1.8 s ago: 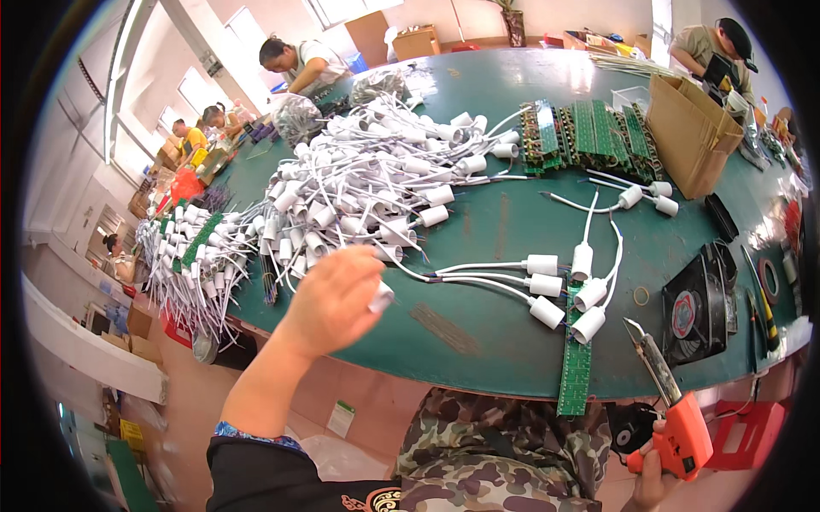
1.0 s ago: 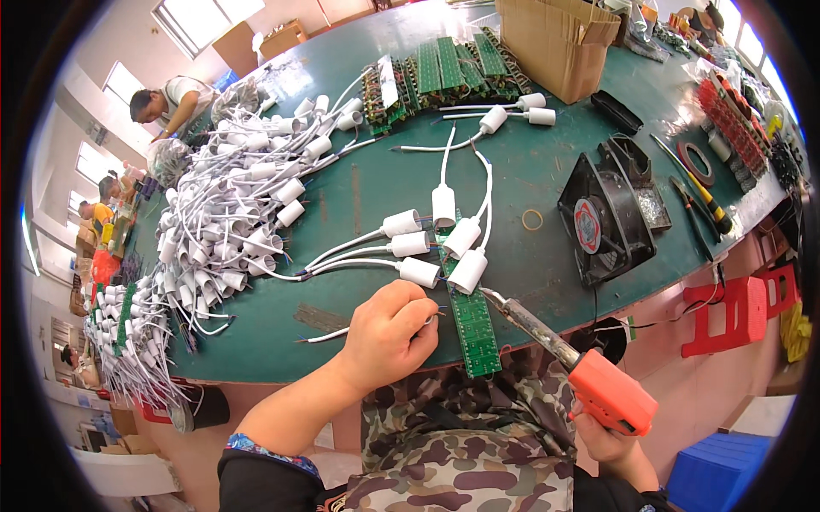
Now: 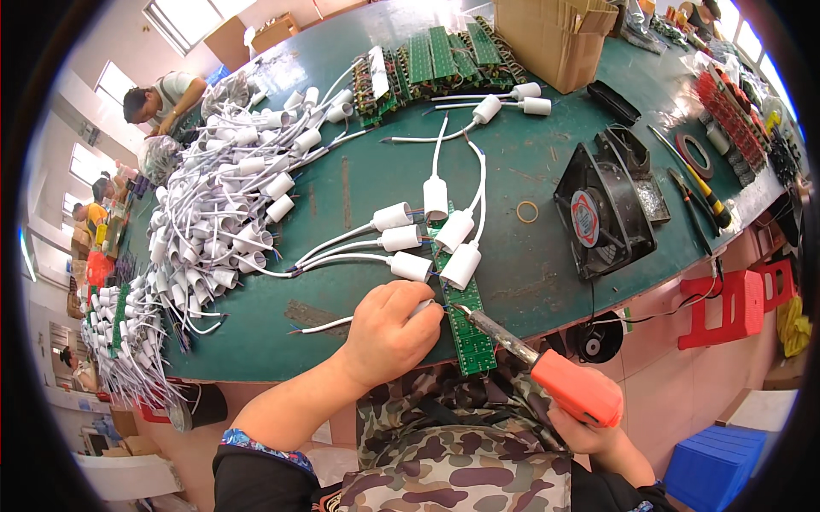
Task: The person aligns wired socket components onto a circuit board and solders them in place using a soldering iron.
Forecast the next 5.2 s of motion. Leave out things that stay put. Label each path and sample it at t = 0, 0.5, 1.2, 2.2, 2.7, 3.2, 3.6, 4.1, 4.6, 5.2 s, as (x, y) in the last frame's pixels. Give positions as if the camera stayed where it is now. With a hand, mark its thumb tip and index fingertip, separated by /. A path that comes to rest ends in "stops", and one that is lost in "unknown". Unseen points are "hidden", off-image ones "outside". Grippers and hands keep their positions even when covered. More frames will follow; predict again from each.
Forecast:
orange soldering iron: (559, 375) (556, 375) (569, 375) (562, 377) (554, 378) (556, 379) (583, 374) (592, 368) (615, 342) (608, 345)
white wired socket: (422, 307) (422, 307) (422, 305) (423, 307) (424, 308) (423, 308) (423, 309) (420, 313) (426, 285) (421, 285)
left hand: (431, 320)/(433, 311) (432, 321)/(434, 312) (432, 320)/(434, 311) (437, 318)/(437, 312) (437, 319)/(437, 313) (437, 319)/(437, 313) (438, 318)/(436, 314) (407, 328)/(417, 299) (404, 297)/(414, 274) (254, 275)/(256, 261)
right hand: (544, 417)/(558, 378) (542, 413)/(562, 374) (551, 418)/(568, 381) (546, 418)/(567, 375) (542, 417)/(559, 377) (544, 417)/(557, 379) (562, 412)/(566, 398) (570, 409)/(573, 397) (596, 381)/(603, 345) (589, 383)/(593, 348)

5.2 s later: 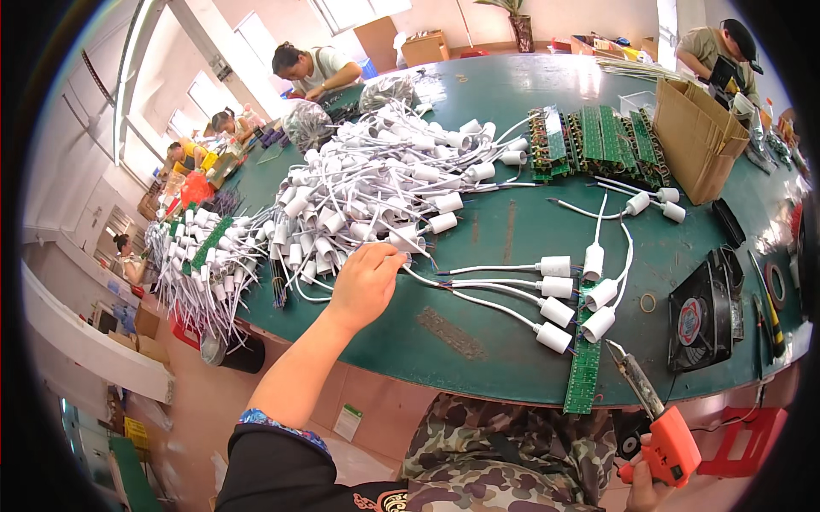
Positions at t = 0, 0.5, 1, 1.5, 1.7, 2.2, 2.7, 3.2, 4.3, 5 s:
orange soldering iron: (664, 431) (665, 433) (662, 432) (654, 440) (647, 445) (640, 450) (637, 448) (622, 450) stops
white wired socket: (398, 256) (405, 245) (416, 240) (506, 324) (521, 347) (539, 348) (553, 354) stops
left hand: (393, 271)/(401, 259) (405, 252)/(397, 229) (412, 249)/(415, 217) (480, 331)/(514, 309) (511, 357)/(536, 338) (540, 371)/(542, 359) (548, 369)/(559, 365) stops
right hand: (638, 459)/(651, 431) (636, 462)/(652, 433) (630, 465)/(646, 434) (628, 472)/(642, 446) (616, 476)/(626, 463) (614, 479)/(622, 470) (609, 481)/(618, 468) (595, 484)/(615, 457) (596, 487)/(623, 456) (595, 488)/(626, 456)

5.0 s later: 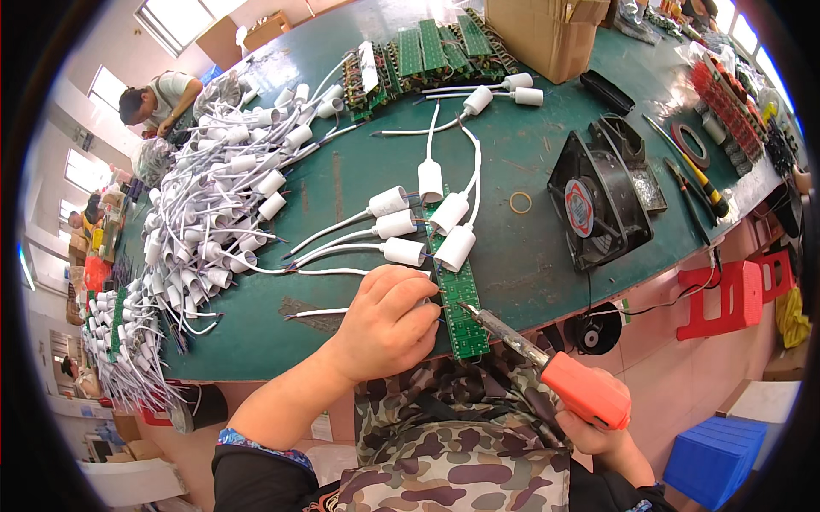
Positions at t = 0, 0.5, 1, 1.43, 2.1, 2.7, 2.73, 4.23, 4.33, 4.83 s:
orange soldering iron: (566, 376) (563, 377) (560, 378) (555, 380) (573, 385) (594, 366) (594, 363) (660, 341) (664, 337) (668, 339)
long green circuit board: (456, 289) (456, 289) (456, 289) (456, 289) (456, 289) (456, 289) (456, 289) (475, 334) (482, 329) (455, 271)
white wired socket: (422, 302) (422, 302) (425, 306) (425, 306) (422, 308) (419, 309) (419, 309) (476, 285) (478, 282) (463, 271)

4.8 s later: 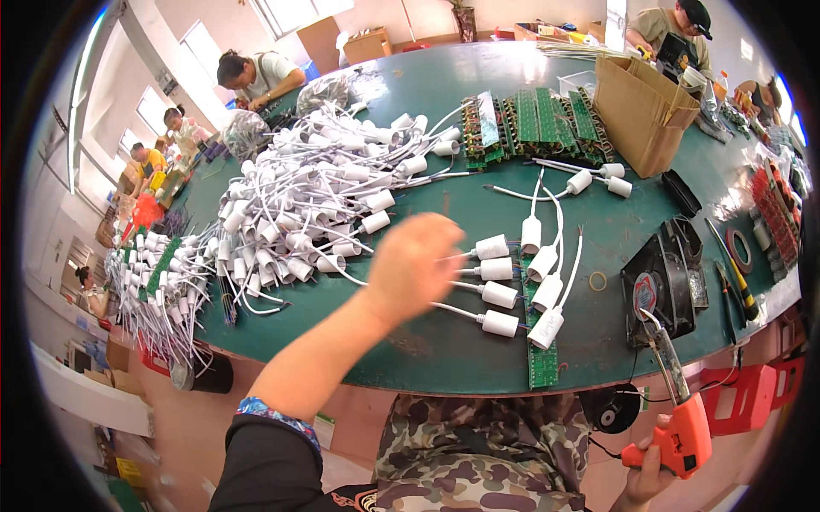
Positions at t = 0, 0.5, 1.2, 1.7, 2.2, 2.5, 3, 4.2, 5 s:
orange soldering iron: (683, 420) (674, 417) (656, 422) (629, 434) (608, 443) (601, 443) (596, 440) (590, 441) (600, 444)
white wired socket: (375, 221) (372, 220) (475, 306) (481, 351) (505, 352) stops
left hand: (453, 260)/(455, 238) (378, 230)/(383, 211) (467, 314)/(484, 295) (491, 355)/(495, 346) (508, 366)/(515, 359) stops
right hand: (654, 449)/(673, 422) (647, 447)/(662, 419) (624, 460)/(641, 428) (596, 465)/(601, 458) (582, 475)/(589, 461) (582, 471)/(592, 456) (571, 473)/(596, 442) (570, 469)/(598, 437) (576, 474)/(605, 440)

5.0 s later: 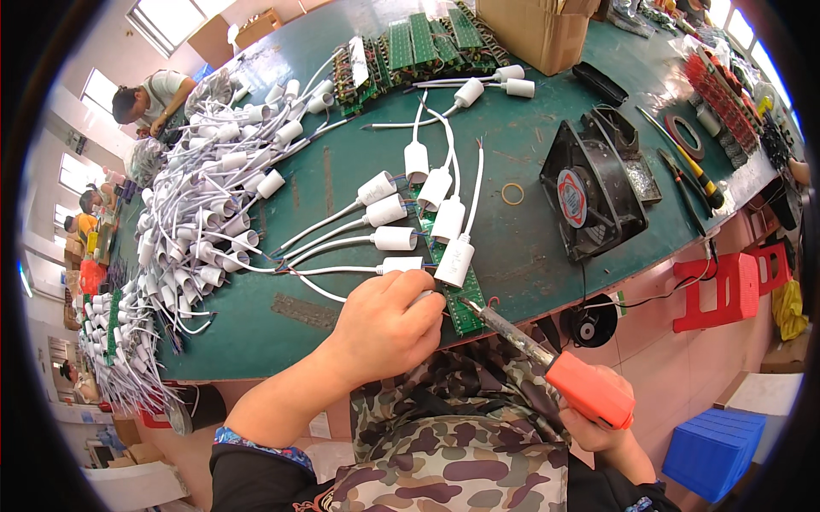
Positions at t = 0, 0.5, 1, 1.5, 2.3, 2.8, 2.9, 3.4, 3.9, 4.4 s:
orange soldering iron: (571, 376) (573, 376) (571, 376) (569, 376) (564, 378) (559, 376) (559, 377) (574, 377) (596, 372) (610, 353)
white wired socket: (423, 298) (422, 302) (425, 302) (427, 301) (429, 302) (429, 302) (429, 302) (430, 302) (431, 302) (426, 276)
left hand: (428, 317)/(434, 305) (429, 321)/(436, 306) (431, 321)/(437, 311) (433, 316)/(442, 305) (436, 317)/(444, 307) (437, 316)/(445, 307) (438, 317)/(446, 308) (437, 317)/(446, 306) (437, 318)/(446, 304) (409, 291)/(425, 266)
right hand: (555, 414)/(574, 373) (554, 417)/(575, 373) (554, 416)/(575, 375) (552, 416)/(573, 374) (548, 417)/(567, 375) (547, 412)/(565, 372) (547, 412)/(566, 372) (556, 413)/(573, 375) (574, 409)/(573, 396) (599, 392)/(600, 360)

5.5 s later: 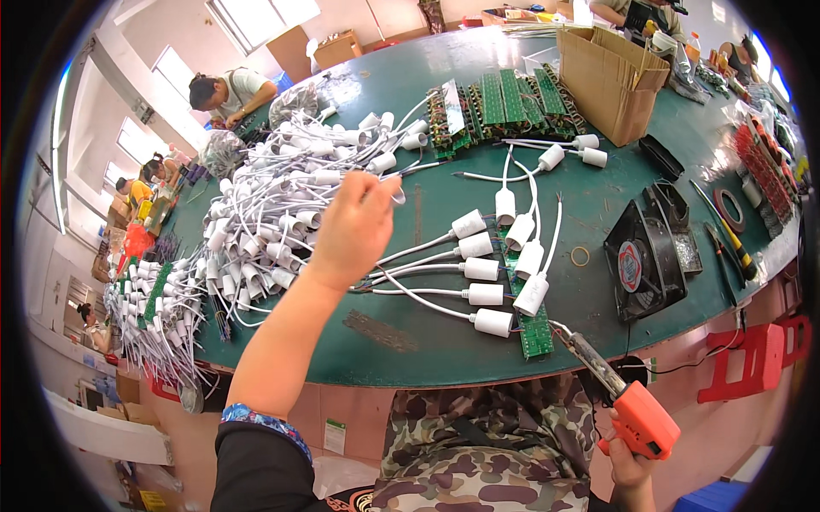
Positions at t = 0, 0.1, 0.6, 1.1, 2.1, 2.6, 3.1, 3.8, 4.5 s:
orange soldering iron: (633, 406) (633, 405) (624, 415) (617, 418) (618, 416) (617, 417) (615, 418) (617, 419) (601, 418)
white wired socket: (392, 193) (339, 193) (459, 337) (464, 356) (467, 363) (464, 362) (462, 360) (487, 352) (500, 345)
left hand: (380, 209)/(393, 181) (350, 184)/(360, 155) (457, 352)/(469, 341) (480, 354)/(473, 351) (480, 359)/(486, 350) (476, 356)/(478, 349) (470, 357)/(469, 349) (491, 353)/(499, 345) (502, 352)/(514, 343)
right hand: (614, 441)/(624, 412) (613, 441)/(622, 412) (595, 450)/(603, 432) (593, 453)/(597, 445) (596, 449)/(598, 435) (593, 451)/(596, 440) (591, 451)/(594, 442) (594, 451)/(597, 440) (580, 454)/(598, 423)

